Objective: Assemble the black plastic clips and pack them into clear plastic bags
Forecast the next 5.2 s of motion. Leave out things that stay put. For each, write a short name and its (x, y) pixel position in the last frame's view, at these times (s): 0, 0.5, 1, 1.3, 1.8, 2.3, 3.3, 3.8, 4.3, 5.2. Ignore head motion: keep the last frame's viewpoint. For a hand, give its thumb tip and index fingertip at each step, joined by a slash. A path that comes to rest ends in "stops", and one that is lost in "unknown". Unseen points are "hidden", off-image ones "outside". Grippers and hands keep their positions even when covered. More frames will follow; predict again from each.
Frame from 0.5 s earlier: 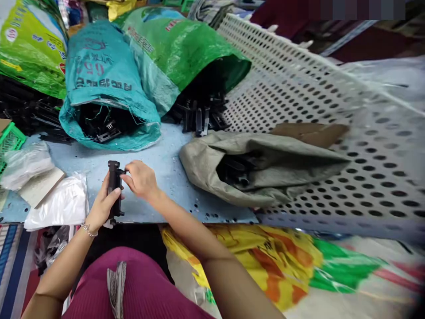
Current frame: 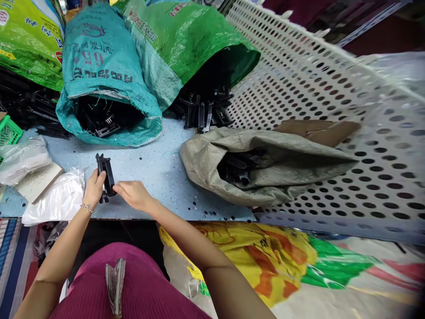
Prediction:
black plastic clip: (106, 177) (149, 186) stops
black plastic clip: (107, 129) (107, 128) (111, 178) (102, 176) (93, 172) (122, 170) (89, 180) (137, 179) stops
black plastic clip: hidden hidden (107, 130) (107, 130) (107, 130) (107, 130) (107, 130) (103, 143) (105, 172) (126, 176)
left hand: (107, 173)/(108, 174) (111, 184)/(107, 178) (117, 172)/(117, 170) (109, 168)/(109, 169) (94, 161)/(99, 163) (118, 186)/(122, 177) (92, 167)/(96, 167) (105, 167)/(98, 156) (108, 159)/(108, 164) (104, 177)/(95, 165)
right hand: (113, 187)/(118, 194) (121, 124)/(115, 111) (126, 173)/(122, 165) (111, 177)/(113, 180) (100, 193)/(108, 195) (132, 162)/(133, 177) (103, 168)/(102, 175) (105, 152)/(109, 145) (112, 150)/(113, 162) (137, 131)/(135, 126)

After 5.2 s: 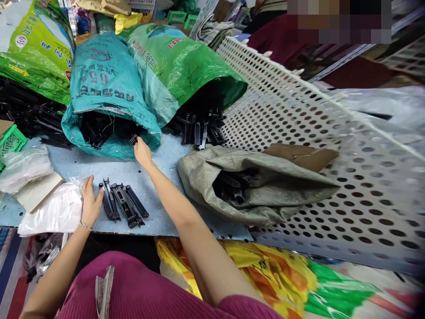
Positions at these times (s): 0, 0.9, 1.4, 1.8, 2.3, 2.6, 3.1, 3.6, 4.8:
black plastic clip: (133, 139) (103, 186) (115, 203) stops
black plastic clip: hidden hidden hidden (110, 179) (104, 184) (101, 189) (104, 199) (97, 231) (73, 220)
left hand: (103, 188)/(96, 176) (103, 177)/(104, 177) (105, 192)/(98, 179) (104, 174)/(110, 167) (113, 183)/(107, 180) (103, 182)/(96, 177) (107, 190)/(102, 182) (103, 214)/(108, 201) (51, 208)/(58, 193)
right hand: (137, 145)/(136, 139) (104, 212)/(108, 213) (121, 134)/(121, 130) (131, 183)/(127, 185) (117, 171)/(117, 185) (107, 203)/(108, 207) (101, 138)/(100, 134) (113, 232)/(104, 217) (85, 220)/(78, 231)

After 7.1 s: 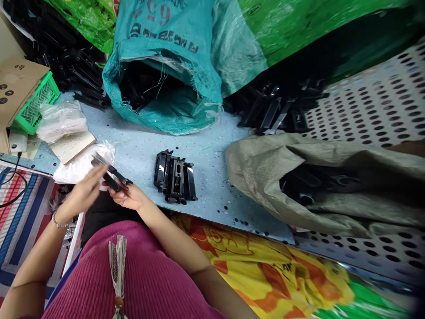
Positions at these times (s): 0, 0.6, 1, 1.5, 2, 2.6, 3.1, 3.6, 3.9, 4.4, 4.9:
black plastic clip: (176, 180) (176, 180) (176, 180) (176, 180) (176, 180) (176, 180) (176, 180) (148, 178) (145, 176) (142, 158) (138, 150)
black plastic clip: (162, 170) (162, 170) (158, 173) (132, 150) (111, 154) (106, 176) (70, 215) hidden hidden hidden hidden
black plastic clip: (112, 175) (96, 180) (69, 218) hidden hidden hidden hidden hidden hidden hidden hidden
clear plastic bag: (102, 162) (94, 175) (70, 214) hidden hidden hidden hidden hidden hidden hidden hidden
clear plastic bag: hidden hidden hidden (93, 163) (93, 167) (103, 171) (73, 213) hidden hidden hidden hidden
left hand: (97, 182)/(108, 164) (98, 219)/(111, 202) (88, 221)/(84, 220) (106, 170)/(106, 172) (91, 168)/(88, 169) (100, 202)/(115, 187) (77, 220)/(83, 209) unknown
right hand: (112, 182)/(109, 187) (105, 203)/(96, 195) (163, 160)/(151, 161) (135, 162)/(129, 161) (110, 163)/(110, 169) (109, 186)/(110, 192) (158, 177)/(146, 169) (162, 168)/(148, 157) (141, 163)/(130, 163) (140, 156)/(141, 140) (150, 161)/(151, 143)

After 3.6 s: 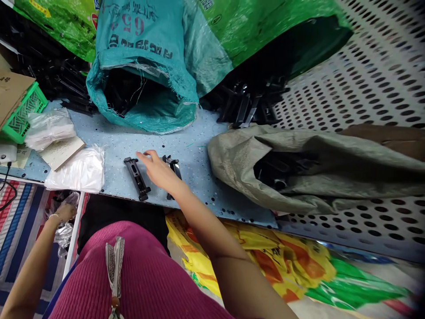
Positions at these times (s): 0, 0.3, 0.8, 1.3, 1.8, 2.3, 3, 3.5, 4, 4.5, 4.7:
black plastic clip: (175, 172) (175, 172) (175, 172) (175, 172) (175, 172) (175, 172) (175, 172) (173, 176) (146, 170) (98, 153) (99, 156)
black plastic clip: (137, 178) (134, 177) (130, 157) (125, 149) (130, 127) (122, 145) (98, 167) (65, 219) hidden hidden hidden
clear plastic bag: hidden (82, 169) (84, 168) (84, 167) (82, 168) (84, 168) (97, 169) (66, 218) hidden hidden hidden
right hand: (149, 168)/(136, 158) (129, 164)/(119, 165) (127, 157)/(127, 142) (138, 161)/(137, 144) (144, 133)/(136, 121) (131, 158)/(129, 161) (106, 186)/(104, 185) (171, 181)/(174, 174) (149, 182)/(145, 178) (102, 167)/(98, 168) (101, 167)/(100, 168)

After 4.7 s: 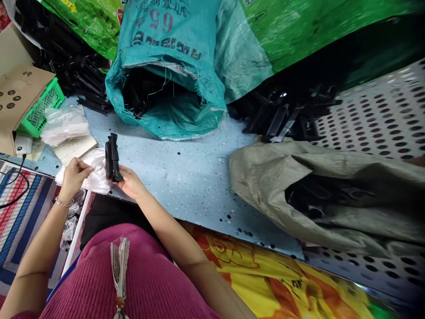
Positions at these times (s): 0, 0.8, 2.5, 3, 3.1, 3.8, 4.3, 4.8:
black plastic clip: (112, 159) (113, 170) hidden hidden hidden hidden hidden hidden
black plastic clip: hidden hidden hidden hidden hidden (154, 144) (149, 174) (151, 172)
teal woven sack: (166, 62) (166, 62) (175, 34) (180, 33) (181, 33) (188, 33) (202, 48) (202, 48)
left hand: (93, 168)/(83, 167) (88, 169)/(96, 165) (144, 94)/(144, 85) unknown
right hand: (112, 168)/(110, 169) (115, 183)/(112, 185) (177, 85)/(176, 76) unknown

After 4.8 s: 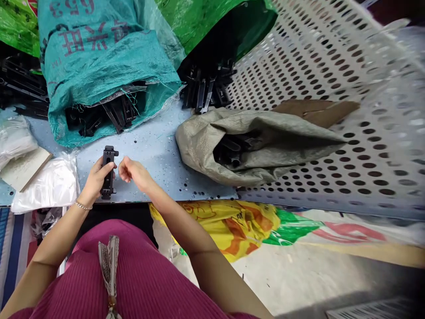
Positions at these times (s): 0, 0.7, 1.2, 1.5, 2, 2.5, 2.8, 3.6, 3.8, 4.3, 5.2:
black plastic clip: (108, 173) (125, 177) stops
black plastic clip: hidden (112, 122) (106, 168) (102, 161) (112, 177) (121, 182) stops
black plastic clip: hidden hidden (132, 119) (132, 119) (132, 120) (110, 163) (97, 158) (106, 187) stops
black plastic clip: hidden hidden hidden hidden hidden hidden hidden (112, 152) (104, 164) (91, 159) hidden
left hand: (115, 163)/(114, 163) (118, 166)/(112, 151) (105, 152)/(111, 158) (99, 148)/(106, 152) (115, 164)/(107, 149) (113, 153)/(115, 161) (96, 145)/(100, 145) (98, 146)/(110, 144) (110, 151)/(111, 152) (92, 147)/(83, 143) (103, 154)/(106, 150)
right hand: (121, 159)/(118, 176) (114, 117)/(117, 114) (112, 141)/(115, 148) (103, 180)/(109, 180) (130, 129)/(139, 118) (121, 133)/(118, 144) (99, 180)/(104, 182) (126, 149)/(117, 162) (117, 149)/(119, 154) (97, 182)/(105, 185) (109, 161)/(114, 171)

